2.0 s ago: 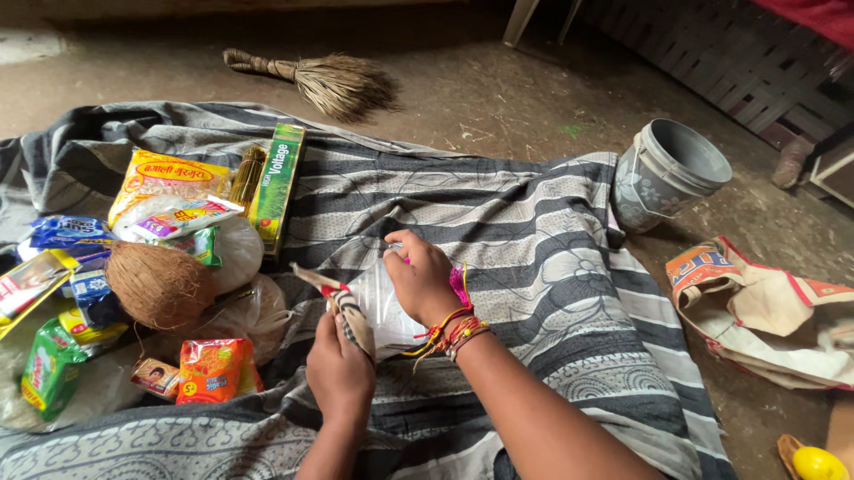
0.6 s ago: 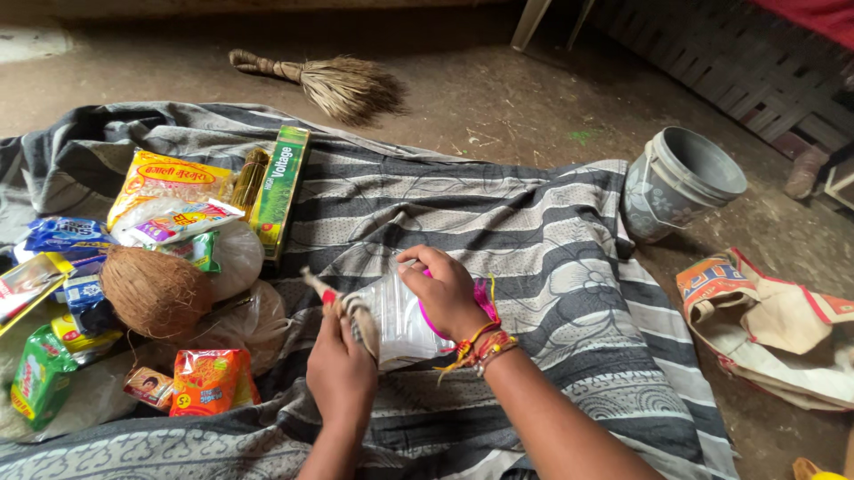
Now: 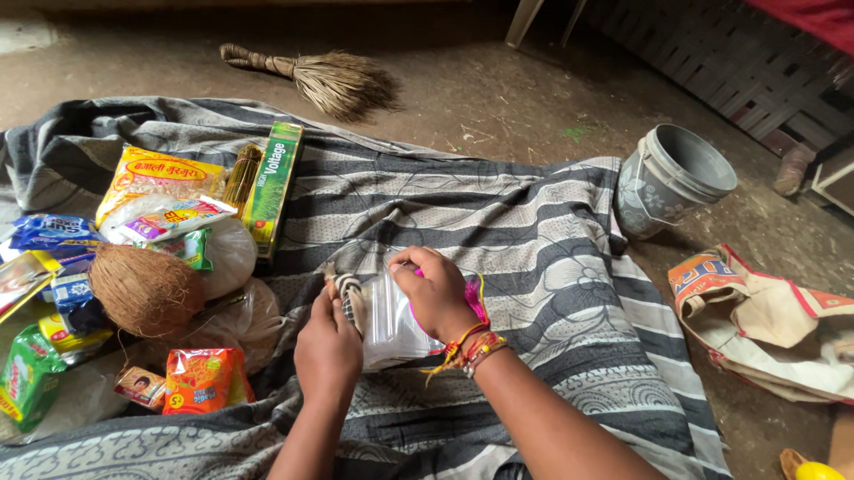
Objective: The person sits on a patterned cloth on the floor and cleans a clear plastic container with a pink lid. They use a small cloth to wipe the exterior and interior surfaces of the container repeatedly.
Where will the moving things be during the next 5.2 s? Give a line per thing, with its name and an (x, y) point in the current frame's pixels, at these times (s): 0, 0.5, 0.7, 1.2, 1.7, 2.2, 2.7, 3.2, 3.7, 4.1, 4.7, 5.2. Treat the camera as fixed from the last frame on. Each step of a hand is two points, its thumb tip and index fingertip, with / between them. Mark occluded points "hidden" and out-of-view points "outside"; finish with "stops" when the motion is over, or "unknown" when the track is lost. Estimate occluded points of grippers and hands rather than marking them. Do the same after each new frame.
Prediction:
clear plastic container with pink lid: (394, 317) (385, 318) (396, 316) (398, 315) (393, 317) (397, 318) (378, 319) (400, 316) (406, 321) (412, 338) (493, 380) (497, 409)
small beige, red and black wiping cloth: (348, 300) (350, 326) (356, 305) (357, 303) (358, 323) (357, 297) (397, 263) (360, 292) (339, 297) (333, 310) (411, 372) (463, 349)
left hand: (335, 302)/(332, 288) (342, 326)/(335, 313) (341, 302)/(335, 288) (345, 301)/(341, 284) (360, 333)/(350, 344) (346, 292)/(340, 279) (412, 298)/(398, 260) (348, 281)/(341, 272) (330, 299)/(332, 310) (325, 309)/(333, 323) (403, 371)/(419, 383) (461, 355)/(455, 362)
right hand: (395, 268)/(395, 265) (391, 269)/(390, 259) (394, 273)/(391, 261) (399, 268)/(398, 260) (396, 269)/(395, 263) (404, 272)/(400, 265) (414, 247)/(404, 252) (415, 251)/(402, 256) (429, 278)/(452, 276) (449, 303)/(461, 289) (541, 334)/(518, 308) (522, 334)/(485, 326)

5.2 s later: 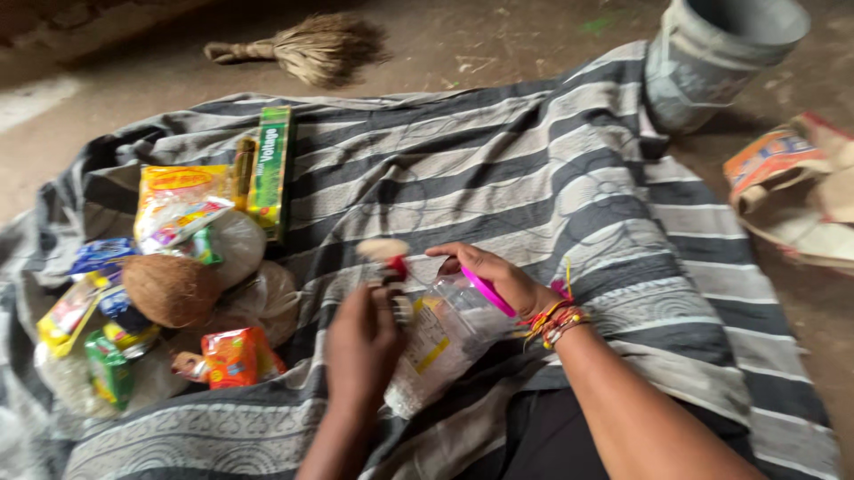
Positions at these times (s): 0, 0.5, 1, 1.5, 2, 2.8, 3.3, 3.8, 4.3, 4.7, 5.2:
clear plastic container with pink lid: (444, 339) (436, 326) (382, 328) (395, 326) (380, 319) (381, 324) (392, 316) (380, 318) (386, 314) (376, 322) (378, 317)
small beige, red and black wiping cloth: (391, 287) (443, 252) (458, 255) (431, 249) (464, 265) (448, 250) (458, 250) (452, 249) (453, 245) (440, 244) (455, 264)
left hand: (386, 295)/(387, 301) (448, 262)/(435, 267) (479, 293)/(469, 277) (431, 247)/(419, 253) (476, 295)/(473, 280) (452, 272)/(444, 261) (457, 276)/(454, 256) (463, 283)/(458, 264) (458, 271)/(450, 255) (456, 271)/(448, 257) (475, 311)/(472, 288)
right hand: (462, 257)/(429, 253) (449, 231)/(411, 244) (414, 234)/(385, 240) (418, 237)/(397, 246) (419, 238)/(391, 245) (416, 244)/(394, 249) (420, 244)/(394, 241) (417, 236)/(393, 243) (420, 215)/(389, 237) (422, 231)/(397, 253) (416, 246)/(397, 240)

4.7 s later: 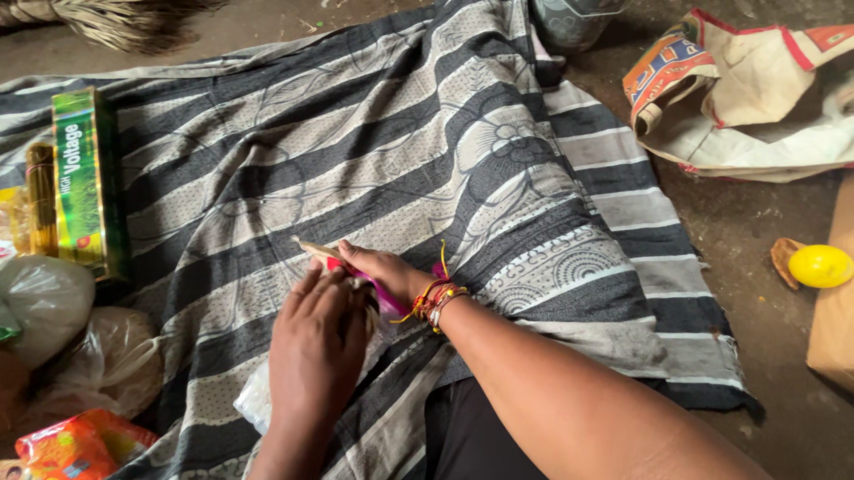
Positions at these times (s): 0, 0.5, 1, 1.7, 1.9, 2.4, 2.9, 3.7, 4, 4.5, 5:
clear plastic container with pink lid: (314, 353) (309, 352) (341, 339) (330, 345) (337, 345) (313, 350) (326, 340) (315, 350) (317, 348) (318, 347) (316, 360)
small beige, red and black wiping cloth: (342, 273) (361, 293) (336, 297) (333, 294) (326, 294) (355, 306) (315, 286) (306, 298) (344, 310) (341, 299) (358, 325)
left hand: (364, 301)/(354, 285) (391, 343)/(384, 317) (341, 316)/(327, 290) (360, 335)/(347, 320) (331, 312)/(322, 305) (381, 365)/(371, 331) (337, 316)/(308, 277) (381, 350)/(332, 303) (339, 303)/(295, 271) (334, 292)/(293, 280) (373, 319)/(303, 286)
right hand: (348, 247)/(329, 272) (340, 266)/(320, 262) (343, 268)/(318, 268) (343, 266)/(319, 262) (341, 265)/(321, 264) (339, 272)/(320, 265) (336, 260)/(315, 258) (344, 269)/(319, 264) (335, 266)/(314, 268) stops

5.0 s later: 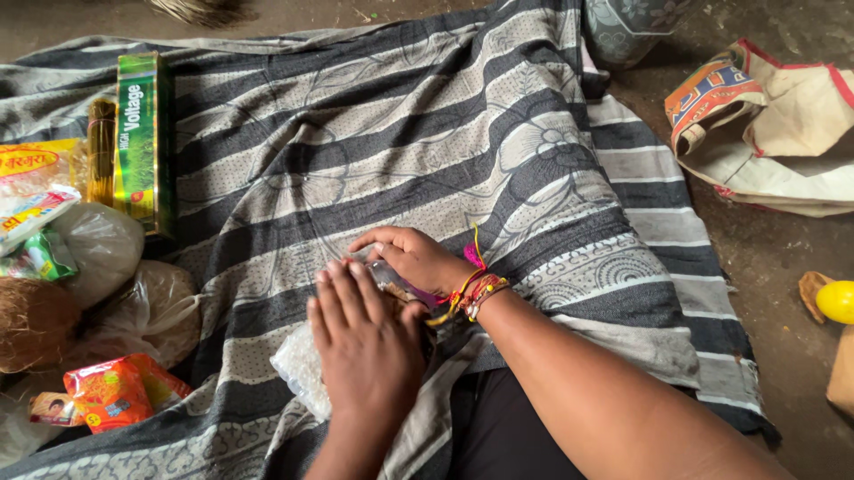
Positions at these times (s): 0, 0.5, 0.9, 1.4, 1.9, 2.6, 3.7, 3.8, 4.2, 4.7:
clear plastic container with pink lid: (346, 339) (365, 331) (357, 324) (346, 329) (342, 329) (360, 334) (335, 360) stops
small beige, red and black wiping cloth: (398, 305) (353, 270) (373, 281) (373, 296) (385, 291) (383, 286) (289, 319) (298, 321) (284, 373) (294, 317)
left hand: (413, 301)/(348, 263) (353, 244)/(348, 276) (368, 297)/(352, 260) (404, 354)/(397, 308) (402, 323)/(369, 281) (390, 314)/(365, 264) (274, 320)/(277, 329) (285, 330)/(281, 327) (375, 411)/(328, 360) (285, 313)/(295, 337)
right hand: (375, 250)/(354, 250) (378, 251)/(355, 249) (378, 250)/(357, 249) (381, 247)/(366, 242) (379, 253)/(357, 251) (383, 257)/(364, 251) (311, 349)/(312, 318) (314, 342)/(321, 316) (315, 338)/(322, 326) (312, 336)/(320, 326)

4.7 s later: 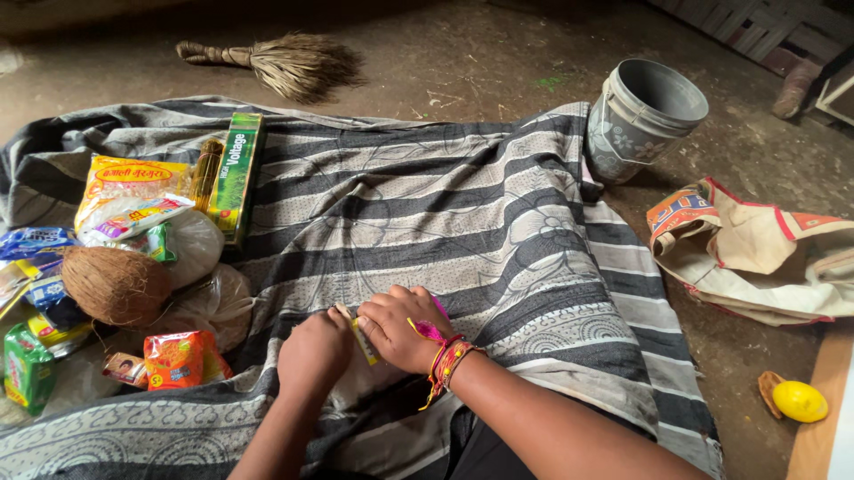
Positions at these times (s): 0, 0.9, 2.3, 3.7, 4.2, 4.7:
small beige, red and black wiping cloth: (340, 315) (343, 328) (343, 310) (322, 373) (321, 362) (323, 316)
left hand: (337, 308)/(336, 333) (363, 340)/(341, 308) (339, 309)/(332, 328) (340, 304)/(333, 328) (394, 399)/(361, 349) (346, 310)/(341, 330)
right hand: (361, 323)/(365, 320) (367, 320)/(368, 320) (362, 318)/(367, 319) (366, 318)/(370, 316) (367, 316)/(369, 317) (359, 340)/(362, 306)

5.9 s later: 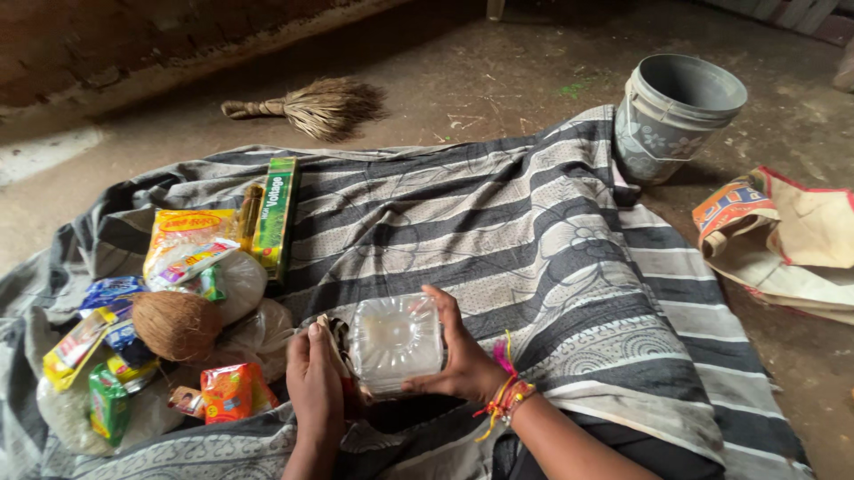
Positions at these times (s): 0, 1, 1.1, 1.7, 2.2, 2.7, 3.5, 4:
small beige, red and black wiping cloth: (339, 349) (371, 323) (372, 324) (334, 341) (340, 352) (357, 307) (372, 297) (359, 301)
left hand: (313, 329)/(329, 331) (433, 357)/(434, 324) (416, 363)/(425, 342) (395, 339)/(404, 315) (423, 296)/(424, 293) (390, 340)/(387, 318) (387, 335)/(390, 324) (381, 331)/(385, 310)
right hand: (405, 390)/(428, 285) (401, 364)/(404, 310) (401, 382)/(406, 309) (395, 387)/(405, 302) (400, 391)/(415, 287) (402, 391)/(405, 302) (398, 395)/(400, 309) (388, 395)/(390, 301)

